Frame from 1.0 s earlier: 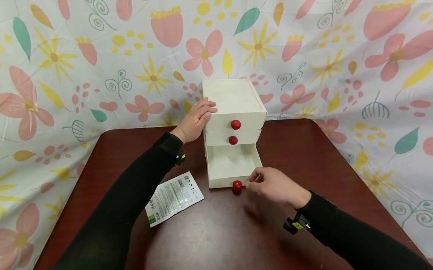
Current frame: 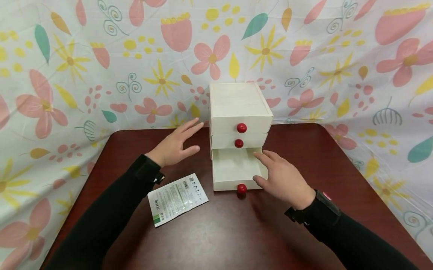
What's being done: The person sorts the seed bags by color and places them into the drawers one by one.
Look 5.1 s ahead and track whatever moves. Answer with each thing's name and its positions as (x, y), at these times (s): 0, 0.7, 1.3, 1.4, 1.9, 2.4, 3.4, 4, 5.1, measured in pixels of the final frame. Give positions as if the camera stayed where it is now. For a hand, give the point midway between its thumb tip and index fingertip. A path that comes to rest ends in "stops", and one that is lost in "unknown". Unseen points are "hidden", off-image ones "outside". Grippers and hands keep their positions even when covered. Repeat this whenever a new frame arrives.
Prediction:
flower seed packet: (177, 200) (177, 200) (180, 198) (180, 198) (181, 202) (181, 202) (183, 202) (182, 203) (189, 207)
left hand: (207, 136) (184, 194) (174, 209) (174, 210) (176, 212) (177, 209) (182, 205) (187, 199) (198, 194)
right hand: (262, 165) (244, 180) (217, 198) (212, 200) (205, 200) (203, 201) (199, 202) (190, 204) (201, 194)

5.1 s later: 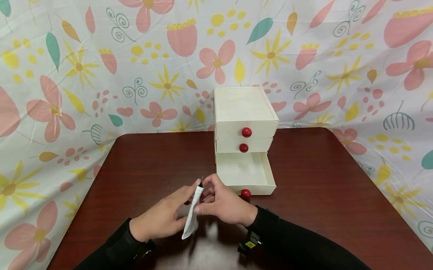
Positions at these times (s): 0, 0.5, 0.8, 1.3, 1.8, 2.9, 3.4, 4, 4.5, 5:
flower seed packet: (193, 211) (197, 210) (201, 206) (205, 198) (210, 192) (224, 192) (250, 172) (243, 179) (237, 179) (241, 168)
left hand: (202, 199) (203, 197) (200, 195) (194, 189) (187, 190) (196, 178) (183, 161) (181, 159) (179, 160) (179, 161)
right hand: (205, 198) (209, 193) (212, 191) (229, 190) (240, 189) (254, 206) (265, 203) (249, 192) (247, 187) (248, 175)

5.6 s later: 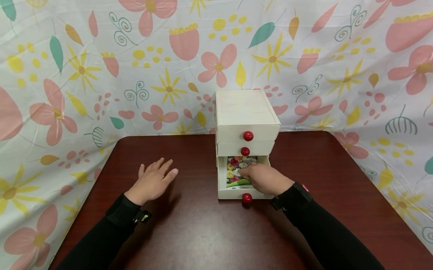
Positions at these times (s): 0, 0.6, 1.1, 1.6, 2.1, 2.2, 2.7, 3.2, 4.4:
white drawer with red knob: (244, 180) (244, 180) (244, 180) (244, 180) (244, 180) (244, 180) (248, 180) (249, 180) (245, 168)
left hand: (180, 166) (181, 165) (179, 152) (180, 137) (205, 119) (210, 117) (228, 115) (232, 120) (230, 120)
right hand: (248, 177) (253, 180) (256, 188) (260, 199) (256, 208) (255, 208) (254, 209) (253, 206) (248, 181)

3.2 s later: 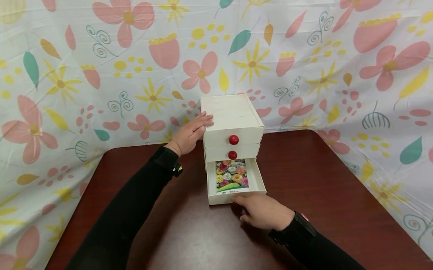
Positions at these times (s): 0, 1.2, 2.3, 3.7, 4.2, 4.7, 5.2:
white drawer with red knob: (235, 182) (232, 171) (231, 167) stops
right hand: (242, 208) (236, 184) (235, 175) (234, 170) stops

